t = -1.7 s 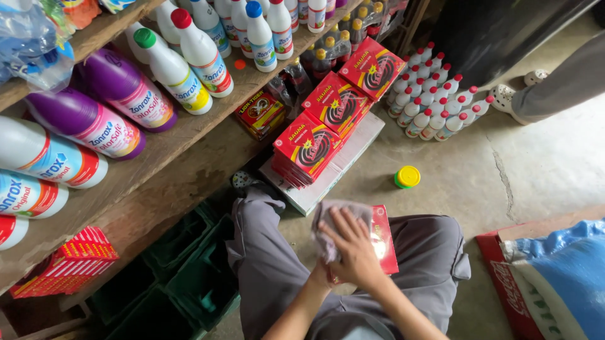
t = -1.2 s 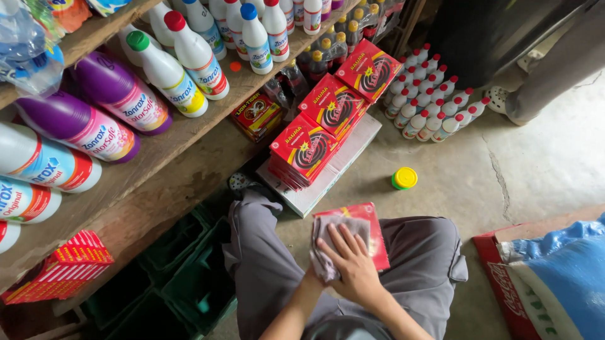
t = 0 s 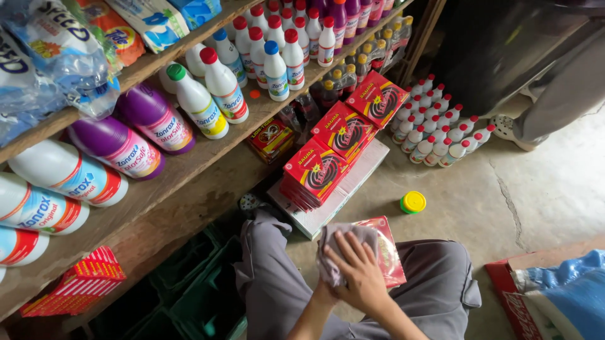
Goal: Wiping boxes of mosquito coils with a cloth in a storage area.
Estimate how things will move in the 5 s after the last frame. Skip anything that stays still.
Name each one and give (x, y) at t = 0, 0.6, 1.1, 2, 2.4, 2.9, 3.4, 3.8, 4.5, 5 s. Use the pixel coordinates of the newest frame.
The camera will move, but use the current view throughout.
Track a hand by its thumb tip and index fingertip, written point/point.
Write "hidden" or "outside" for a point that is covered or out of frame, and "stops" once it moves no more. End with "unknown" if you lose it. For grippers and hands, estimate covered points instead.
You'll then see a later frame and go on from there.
grey-lilac cloth: (342, 249) (340, 247) (344, 232) (373, 221) (399, 238) (347, 265) (359, 243) (373, 230) (348, 275) (416, 227)
red mosquito coil box: (374, 253) (370, 253) (376, 237) (334, 232) (351, 226) (359, 242) (327, 237) (361, 277) (363, 257) (376, 234)
left hand: (322, 247)/(346, 236) (313, 249)/(336, 234) (318, 238)/(339, 224) (314, 233)/(328, 222) (331, 234)/(336, 224) (329, 240)/(354, 234) (312, 234)/(342, 222) (332, 252)/(360, 244) (329, 239)/(356, 241) (364, 258)/(370, 254)
right hand: (335, 283)/(328, 246) (338, 277)/(330, 242) (333, 266)/(329, 228) (362, 230)/(364, 223) (382, 240)/(380, 227) (341, 297)/(338, 258) (348, 273)/(349, 237) (359, 261)/(361, 226) (348, 298)/(343, 267) (399, 235)/(404, 213)

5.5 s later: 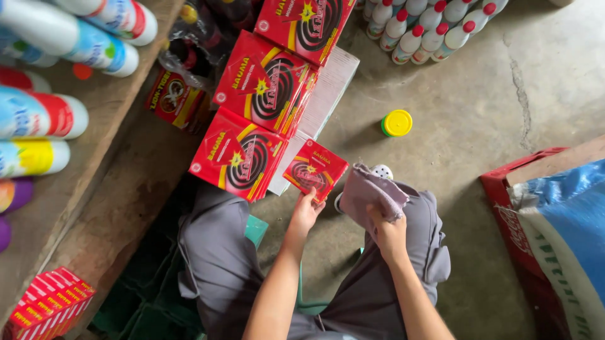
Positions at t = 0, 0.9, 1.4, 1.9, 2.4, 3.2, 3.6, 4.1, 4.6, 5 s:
grey-lilac cloth: (369, 196) (371, 209) (351, 233) (318, 322) (320, 322) (332, 308) (321, 312) (323, 314) hidden hidden
red mosquito coil box: (316, 169) (325, 202) (240, 325) (252, 331) (288, 307) (316, 285) (311, 287) (326, 286) hidden hidden
green plastic beer crate: (170, 293) (170, 293) (170, 293) (170, 293) (170, 293) (217, 284) (181, 321) outside outside outside
left hand: (312, 188)/(312, 184) (320, 218)/(313, 213) outside/(242, 329) outside/(269, 335) (209, 337)/(213, 330) (244, 291)/(236, 290) (207, 332)/(200, 335) outside outside outside
right hand: (372, 208)/(374, 196) (375, 210)/(376, 193) (359, 231)/(350, 215) (323, 304)/(298, 286) (325, 293)/(314, 283) (350, 278)/(340, 267) (343, 283)/(335, 273) (352, 290)/(341, 276) (398, 246)/(384, 232) (462, 264)/(448, 248)

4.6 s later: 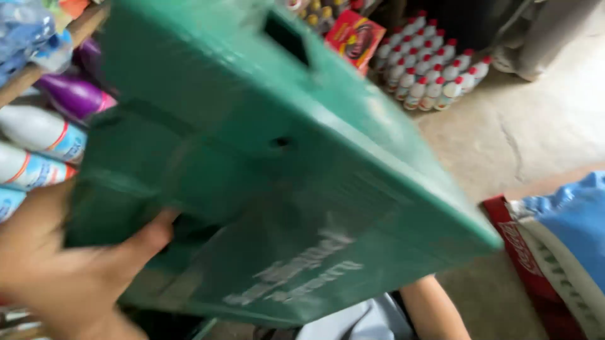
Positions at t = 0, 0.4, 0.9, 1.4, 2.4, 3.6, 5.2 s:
grey-lilac cloth: hidden hidden hidden hidden (429, 196) (426, 167) hidden
red mosquito coil box: hidden hidden hidden (449, 209) (428, 186) (363, 152) (363, 152)
green plastic beer crate: (274, 170) (487, 172) (507, 187) (397, 204) (389, 181) (364, 174) (353, 167)
left hand: (164, 205)/(117, 171) (434, 110)/(414, 80) (476, 153)/(459, 110) (362, 172)/(365, 175) (362, 154)/(368, 159) (362, 209)/(372, 199) (112, 262)/(119, 274)
right hand: (417, 199)/(406, 194) (470, 221)/(458, 212) (477, 215)/(464, 208) (436, 210)/(432, 208) (418, 189)/(427, 190) (435, 161)/(431, 161) unknown

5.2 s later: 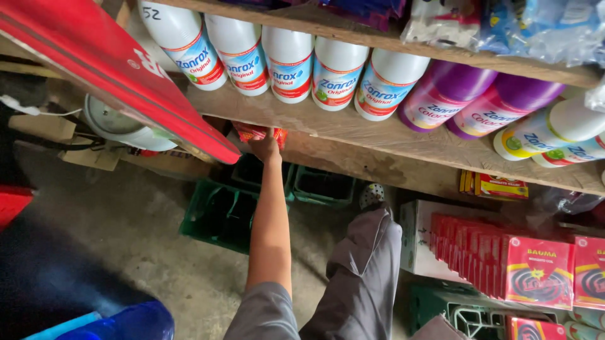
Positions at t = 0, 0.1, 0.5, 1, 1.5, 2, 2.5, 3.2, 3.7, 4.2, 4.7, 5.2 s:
red mosquito coil box: (257, 133) (258, 129) (251, 132) (402, 222) outside outside outside (479, 329) outside outside (541, 336) (538, 316)
left hand: (270, 124)/(261, 133) (270, 126)/(263, 135) (262, 131)/(257, 131) (383, 242)/(383, 231) outside (461, 324)/outside (452, 306)/(480, 337) (480, 301)/(515, 326) (475, 316)/(500, 329) (464, 318)/(484, 308) (488, 301)/(520, 316) (535, 289)/(574, 319)

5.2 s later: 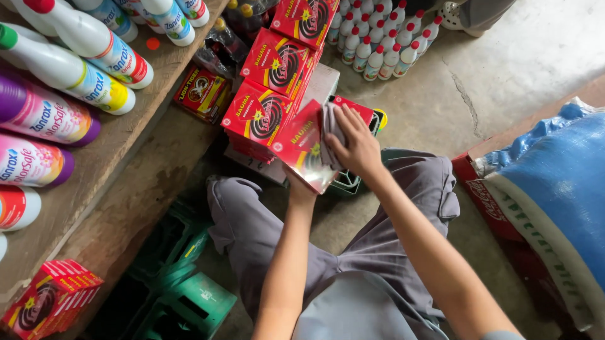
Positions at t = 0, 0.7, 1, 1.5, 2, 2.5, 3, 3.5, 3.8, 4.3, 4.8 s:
grey-lilac cloth: (331, 135) (328, 126) (348, 176) (355, 172) (339, 201) (338, 170) (322, 186) (342, 163) (332, 178) (346, 179) (363, 180)
red mosquito coil box: (307, 146) (319, 171) (311, 174) (320, 154) (346, 168) (349, 197) (342, 182) (322, 195) (349, 194) (314, 182) (336, 155)
left hand: (285, 141)/(315, 123) (288, 162)/(311, 146) (281, 169)/(304, 154) (284, 169)/(300, 156) (295, 174)/(337, 164) (312, 182)/(334, 168) (287, 178)/(316, 169) (299, 176)/(314, 167) (297, 178)/(323, 169) (300, 177)/(303, 163) (304, 165)/(316, 155)
right hand: (327, 138)/(336, 108) (322, 137)/(331, 110) (341, 164)/(335, 159) (346, 179)/(355, 160) (329, 222)/(333, 187) (326, 180)/(333, 147) (311, 209)/(309, 175) (333, 178)/(343, 148) (319, 197)/(320, 163) (345, 170)/(345, 162) (353, 187)/(369, 167)

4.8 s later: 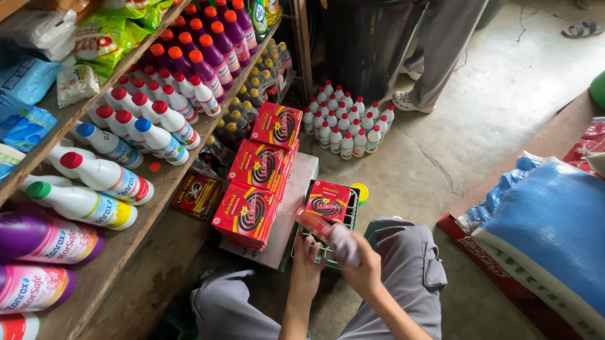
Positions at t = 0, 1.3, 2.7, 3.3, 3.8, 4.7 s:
grey-lilac cloth: (345, 246) (324, 205) (366, 249) (359, 257) (352, 245) (320, 281)
red mosquito coil box: (317, 227) (321, 247) (341, 193) (340, 198) (334, 204) (334, 204)
left hand: (292, 239)/(303, 228) (297, 250)/(315, 237) (331, 199)/(323, 191) (327, 202)/(317, 198) (332, 237)/(329, 223) outside
right hand: (337, 254)/(348, 233) (318, 220)/(324, 195) (374, 241)/(367, 246) (382, 241)/(361, 242) (379, 229)/(345, 229) (324, 275)/(318, 272)

